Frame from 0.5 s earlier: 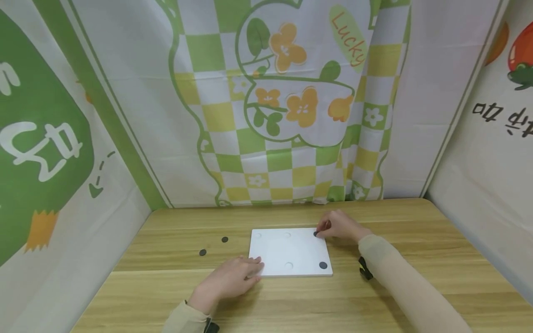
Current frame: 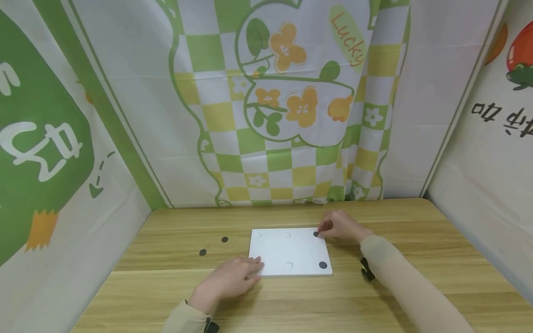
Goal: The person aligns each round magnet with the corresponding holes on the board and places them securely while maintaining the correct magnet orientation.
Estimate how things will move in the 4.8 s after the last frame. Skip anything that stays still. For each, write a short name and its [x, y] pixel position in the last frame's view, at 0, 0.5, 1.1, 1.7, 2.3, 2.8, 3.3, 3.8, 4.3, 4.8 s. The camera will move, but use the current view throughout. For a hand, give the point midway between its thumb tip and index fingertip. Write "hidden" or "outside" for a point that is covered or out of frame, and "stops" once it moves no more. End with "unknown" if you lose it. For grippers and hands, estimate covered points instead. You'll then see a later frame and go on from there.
right hand: [310, 232] [315, 232] [323, 233] [330, 234] [336, 234] [340, 233] [344, 232] stops

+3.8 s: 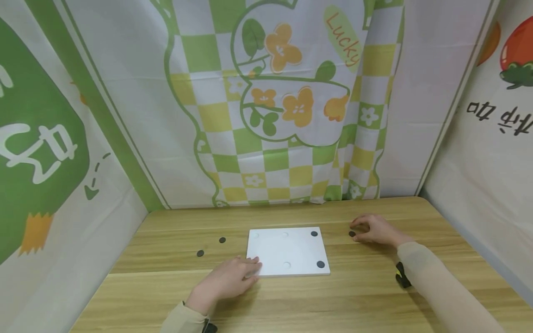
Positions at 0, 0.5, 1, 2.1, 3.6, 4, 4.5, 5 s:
round black magnet: [351, 234] [351, 234] [351, 233] [351, 232] [350, 233] [350, 233] [347, 231] [340, 228]

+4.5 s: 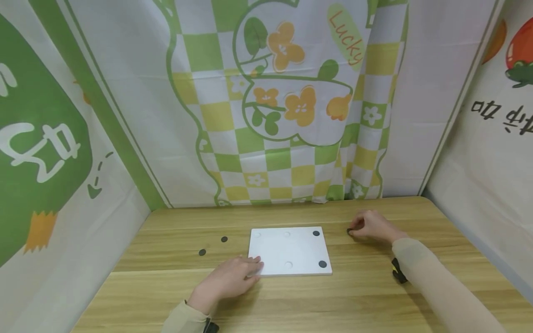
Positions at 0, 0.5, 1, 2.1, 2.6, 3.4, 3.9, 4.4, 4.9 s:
round black magnet: [350, 230] [342, 228] [337, 227] [325, 228] [319, 228] [313, 230] [309, 229] [305, 230] [300, 231]
right hand: [342, 230] [335, 228] [329, 227] [317, 228] [312, 228] [306, 229] [302, 229] [298, 229] [293, 229]

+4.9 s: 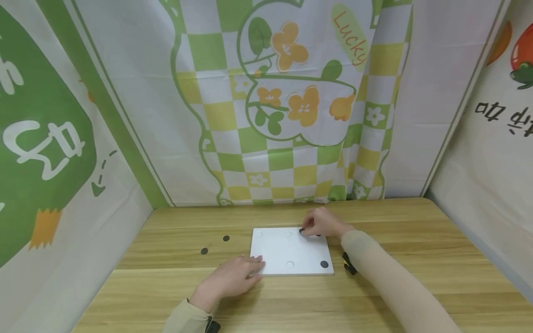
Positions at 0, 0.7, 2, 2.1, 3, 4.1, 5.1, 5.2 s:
round black magnet: [301, 231] [295, 230] [288, 233] stops
right hand: [295, 229] [288, 229] [282, 231] [282, 231] [282, 231] [287, 235] [296, 248] [297, 249]

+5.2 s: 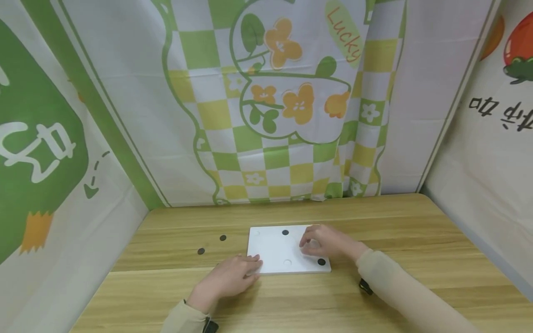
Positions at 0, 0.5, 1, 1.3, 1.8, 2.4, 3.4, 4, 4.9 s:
right hand: [294, 248] [299, 254] [302, 257] [303, 260] [306, 264] stops

